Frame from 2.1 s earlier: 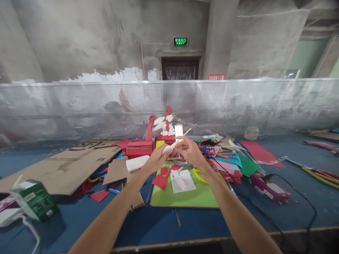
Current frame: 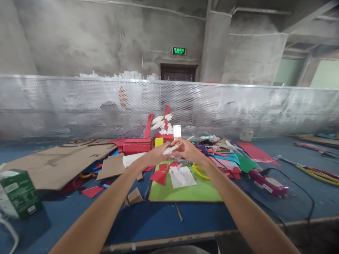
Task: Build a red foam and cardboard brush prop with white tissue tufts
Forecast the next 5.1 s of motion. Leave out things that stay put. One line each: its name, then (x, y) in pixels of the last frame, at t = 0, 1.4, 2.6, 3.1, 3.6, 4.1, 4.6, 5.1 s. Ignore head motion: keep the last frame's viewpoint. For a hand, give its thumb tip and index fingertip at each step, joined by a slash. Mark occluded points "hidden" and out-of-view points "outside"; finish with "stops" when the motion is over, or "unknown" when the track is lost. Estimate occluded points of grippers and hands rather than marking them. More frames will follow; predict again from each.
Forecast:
wooden stick with white tissue tuft: (173, 148) (176, 145) (172, 144) (175, 138) (178, 140) (177, 140) (175, 138) (174, 142)
left hand: (175, 156)/(177, 146) (171, 152)/(174, 145) (162, 136)/(165, 136) (166, 138)/(165, 139) (173, 144)/(173, 140) (172, 143)/(173, 140) (171, 142)/(171, 139) (172, 145)/(173, 142)
right hand: (172, 155)/(171, 146) (174, 150)/(173, 142) (178, 142)/(176, 144) (182, 136)/(181, 137) (181, 137)/(179, 138) (181, 137)/(179, 137) (178, 142)/(173, 136) (176, 141)/(174, 142)

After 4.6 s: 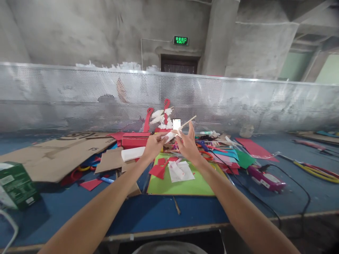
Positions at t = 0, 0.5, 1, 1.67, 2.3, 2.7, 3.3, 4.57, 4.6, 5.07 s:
wooden stick with white tissue tuft: (174, 133) (174, 137) (171, 138) (177, 139) (174, 141) (173, 144) (175, 142) (146, 128) (143, 127) (140, 113)
red cardboard brush prop with handle: (137, 139) (137, 139) (137, 139) (137, 139) (137, 139) (137, 139) (137, 139) (137, 139) (137, 139) (141, 128)
left hand: (170, 136)/(170, 134) (171, 140)/(172, 137) (169, 140)/(169, 137) (170, 140)/(173, 137) (172, 149)/(170, 141) (177, 154)/(176, 147) (169, 139)/(174, 142) (148, 132)/(144, 136) (147, 131)/(142, 136) unknown
right hand: (177, 137)/(172, 131) (176, 136)/(174, 136) (170, 146)/(168, 140) (178, 134)/(177, 130) (175, 139)/(175, 139) (171, 145)/(172, 146) (178, 137)/(181, 142) (170, 143)/(168, 134) (170, 143)/(168, 134) (170, 148)/(166, 139)

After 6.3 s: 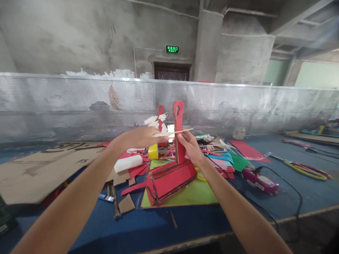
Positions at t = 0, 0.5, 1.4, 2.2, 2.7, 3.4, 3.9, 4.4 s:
wooden stick with white tissue tuft: (168, 133) (169, 134) (171, 136) (179, 139) (180, 137) (175, 138) (174, 140) (155, 140)
red cardboard brush prop with handle: (172, 176) (165, 175) (164, 156) (162, 159) (161, 159) (161, 158) (163, 156) (170, 156)
right hand: (180, 134)/(177, 133) (183, 134)/(183, 129) (186, 136)/(186, 130) (188, 136)/(189, 131) (188, 135)/(189, 130) (185, 137)/(186, 130) (182, 139)/(183, 132) (181, 141)/(182, 138)

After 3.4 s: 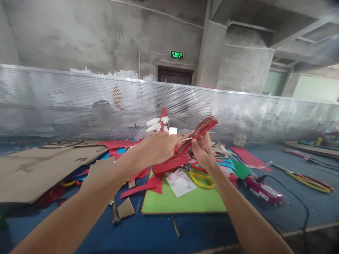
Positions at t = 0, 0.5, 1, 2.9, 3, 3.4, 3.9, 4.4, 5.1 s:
wooden stick with white tissue tuft: (182, 140) (180, 143) (161, 141) (151, 158) (147, 186) (156, 189) (158, 135) (160, 138) (159, 141)
red cardboard brush prop with handle: (173, 160) (176, 158) (183, 158) (185, 157) (185, 157) (184, 156) (184, 156) (181, 160) (180, 160)
left hand: (172, 145)/(177, 145) (179, 146)/(173, 153) (177, 143)/(175, 147) (172, 140)/(170, 143) (170, 138)/(168, 144) (157, 200)/(164, 194) (176, 138)/(177, 142) (176, 141)/(183, 142) (183, 142)/(179, 147)
right hand: (193, 140)/(193, 134) (189, 142)/(190, 135) (189, 144)/(189, 141) (198, 134)/(197, 133) (197, 134)/(196, 133) (190, 138)/(188, 134) (202, 137)/(198, 135) (201, 138)/(197, 137) (197, 142)/(192, 139)

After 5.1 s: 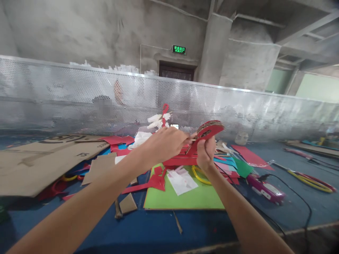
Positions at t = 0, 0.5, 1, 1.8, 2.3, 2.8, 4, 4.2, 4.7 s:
wooden stick with white tissue tuft: (162, 138) (162, 140) (180, 136) (187, 136) (188, 120) (161, 117) stops
red cardboard brush prop with handle: (183, 157) (180, 158) (180, 155) (182, 155) (183, 154) (162, 161) (162, 160) (163, 159) (165, 161)
left hand: (187, 139)/(182, 144) (190, 141)/(182, 145) (174, 139)/(171, 136) (181, 139)/(182, 136) (181, 128)/(178, 105) (172, 126)/(170, 123) (170, 116)/(168, 118) stops
right hand: (200, 139)/(196, 136) (195, 140)/(191, 134) (196, 133)/(193, 129) (193, 134)/(188, 125) (197, 117)/(194, 117) unknown

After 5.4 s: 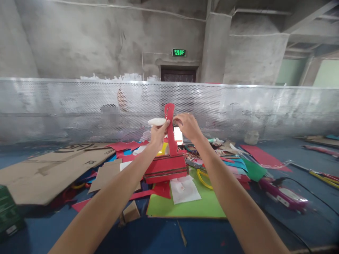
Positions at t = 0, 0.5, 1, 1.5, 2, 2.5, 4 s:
wooden stick with white tissue tuft: (162, 122) (163, 121) (162, 122) (161, 122) (164, 122) (168, 108) (140, 117)
red cardboard brush prop with handle: (167, 166) (167, 166) (167, 165) (167, 165) (163, 164) (173, 149) (141, 144)
left hand: (171, 121)/(169, 121) (172, 121)/(170, 121) (170, 121)/(168, 122) (155, 122)/(153, 114) (159, 124)/(160, 119) (160, 147)/(166, 135) (140, 151)/(142, 136)
right hand: (176, 122)/(172, 121) (177, 121)/(173, 122) (183, 131)/(179, 128) (166, 138)/(166, 140) (165, 140)/(167, 142) (174, 121)/(173, 124) (175, 123)/(175, 123)

